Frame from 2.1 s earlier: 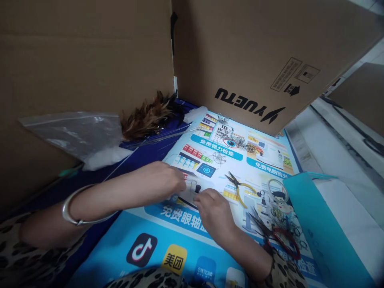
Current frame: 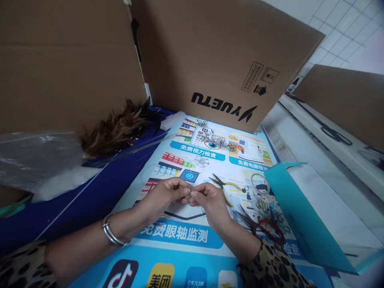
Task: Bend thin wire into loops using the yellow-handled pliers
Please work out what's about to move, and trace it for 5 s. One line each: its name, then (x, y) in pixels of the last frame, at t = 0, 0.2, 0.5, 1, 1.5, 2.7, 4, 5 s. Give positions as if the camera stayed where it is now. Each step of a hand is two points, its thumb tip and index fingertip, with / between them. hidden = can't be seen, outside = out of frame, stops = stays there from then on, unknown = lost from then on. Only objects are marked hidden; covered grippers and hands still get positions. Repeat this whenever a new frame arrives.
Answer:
yellow-handled pliers: (224, 186) (224, 186) (224, 186) (224, 186) (222, 184) (208, 186) (207, 190) (204, 191)
thin wire piece: (191, 190) (191, 190) (192, 190) (190, 194) (184, 165) (184, 180) (185, 186) (184, 187)
left hand: (192, 189)/(190, 191) (191, 189)/(189, 192) (192, 191)/(193, 186) (190, 193)/(187, 198) (185, 164)/(182, 170) (188, 168)/(185, 177) (189, 176)/(185, 183) (190, 176)/(185, 182)
right hand: (193, 191)/(194, 192) (193, 191)/(193, 192) (193, 194)/(193, 194) (192, 198)/(191, 198) (225, 194)/(227, 187) (208, 189)/(212, 178) (215, 187)/(209, 183) (207, 193)/(209, 186)

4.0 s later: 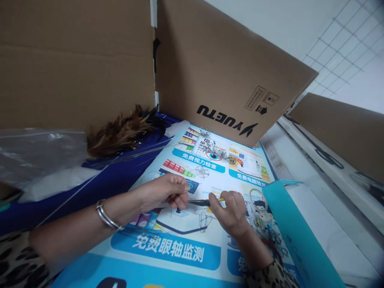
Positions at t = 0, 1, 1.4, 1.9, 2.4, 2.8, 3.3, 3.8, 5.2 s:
yellow-handled pliers: (208, 203) (205, 204) (205, 206) (206, 209) (208, 204) (207, 204) (205, 203) (204, 205) (200, 209)
thin wire piece: (186, 198) (185, 198) (187, 196) (188, 200) (190, 195) (187, 193) (187, 191) (185, 195) (179, 206)
right hand: (216, 200)/(210, 196) (207, 206)/(209, 199) (205, 209)/(208, 205) (204, 212)/(208, 213) (206, 208)/(207, 205) (205, 207)/(206, 202) (203, 207)/(203, 203) (205, 207)/(206, 195) (208, 207)/(202, 200)

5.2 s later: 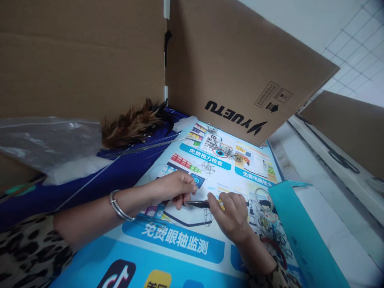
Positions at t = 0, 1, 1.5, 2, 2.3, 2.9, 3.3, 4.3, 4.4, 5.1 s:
yellow-handled pliers: (206, 204) (204, 205) (206, 206) (207, 206) (215, 197) (222, 185) (219, 188) (215, 191) stops
thin wire piece: (187, 199) (187, 196) (188, 197) (190, 200) (191, 185) hidden hidden hidden hidden hidden
thin wire piece: hidden hidden hidden hidden hidden (212, 213) (188, 187) (188, 188) (187, 187) (196, 182)
left hand: (201, 187)/(194, 195) (200, 185)/(192, 193) (197, 187)/(192, 196) (200, 191)/(197, 198) (196, 179)/(194, 182) (204, 214)/(212, 210) (185, 191)/(187, 189) (180, 191)/(179, 194) (180, 191)/(180, 193) (194, 181)/(197, 184)
right hand: (215, 202)/(209, 195) (204, 208)/(207, 201) (203, 210)/(206, 205) (205, 210)/(207, 205) (213, 199)/(214, 190) (219, 190)/(220, 184) (216, 191)/(217, 185) (214, 195)/(214, 187) stops

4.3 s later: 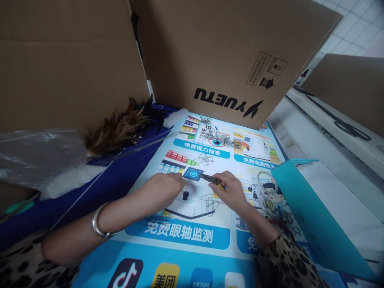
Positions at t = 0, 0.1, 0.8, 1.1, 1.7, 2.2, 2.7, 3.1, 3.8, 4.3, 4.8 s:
yellow-handled pliers: (214, 181) (214, 181) (214, 181) (214, 181) (209, 187) (205, 193) (210, 188) (209, 188) (208, 190) stops
thin wire piece: (185, 182) (185, 182) (193, 174) (192, 175) (190, 183) (188, 189) (191, 185) (190, 185) (190, 186) stops
left hand: (178, 186)/(178, 189) (178, 186)/(179, 188) (189, 174)/(193, 177) (191, 175)/(192, 177) (190, 182)/(189, 186) (188, 184)/(188, 188) (195, 177)/(193, 183) (195, 177)/(191, 182) (194, 176)/(189, 179) (194, 177)/(189, 181) (194, 179)/(189, 182)
right hand: (213, 185)/(212, 177) (212, 185)/(212, 178) (213, 185)/(212, 177) (213, 185)/(212, 178) (214, 188)/(211, 179) (213, 190)/(207, 184) (217, 187)/(214, 180) (216, 187)/(213, 180) (217, 188)/(212, 182) (216, 188)/(211, 183) (216, 189)/(211, 186)

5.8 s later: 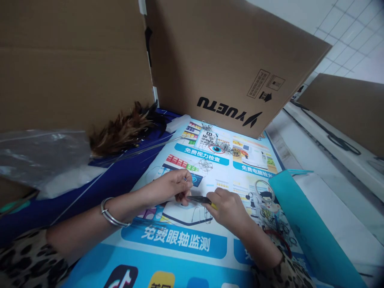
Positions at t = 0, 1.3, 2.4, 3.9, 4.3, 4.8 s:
thin wire piece: (187, 187) (188, 188) (190, 185) (186, 195) stops
right hand: (205, 205)/(210, 201) (206, 202)/(208, 196) (206, 200)/(209, 194) (210, 199)/(205, 191) stops

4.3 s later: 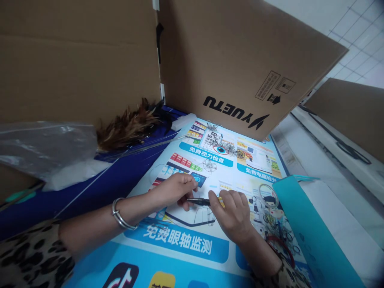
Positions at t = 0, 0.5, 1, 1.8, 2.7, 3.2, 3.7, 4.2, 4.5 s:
yellow-handled pliers: (206, 202) (206, 203) (206, 205) (206, 205) (206, 203) (204, 204) (207, 205) (207, 202) (213, 194)
thin wire piece: (190, 196) (190, 197) (189, 199) (189, 199) (190, 193) (190, 193) (193, 197) (192, 194) (194, 182)
left hand: (201, 182)/(198, 192) (201, 184)/(198, 193) (202, 185)/(199, 194) (203, 186)/(199, 194) (199, 180)/(197, 188) (200, 183)/(198, 191) (199, 189)/(200, 192) (197, 184)/(196, 188) (195, 179)/(191, 187)
right hand: (214, 202)/(210, 194) (216, 201)/(211, 195) (215, 202)/(210, 198) (215, 202)/(211, 197) (206, 207)/(210, 197) (205, 209)/(209, 204) (204, 209)/(208, 207) (206, 206)/(210, 200) (213, 197)/(216, 191)

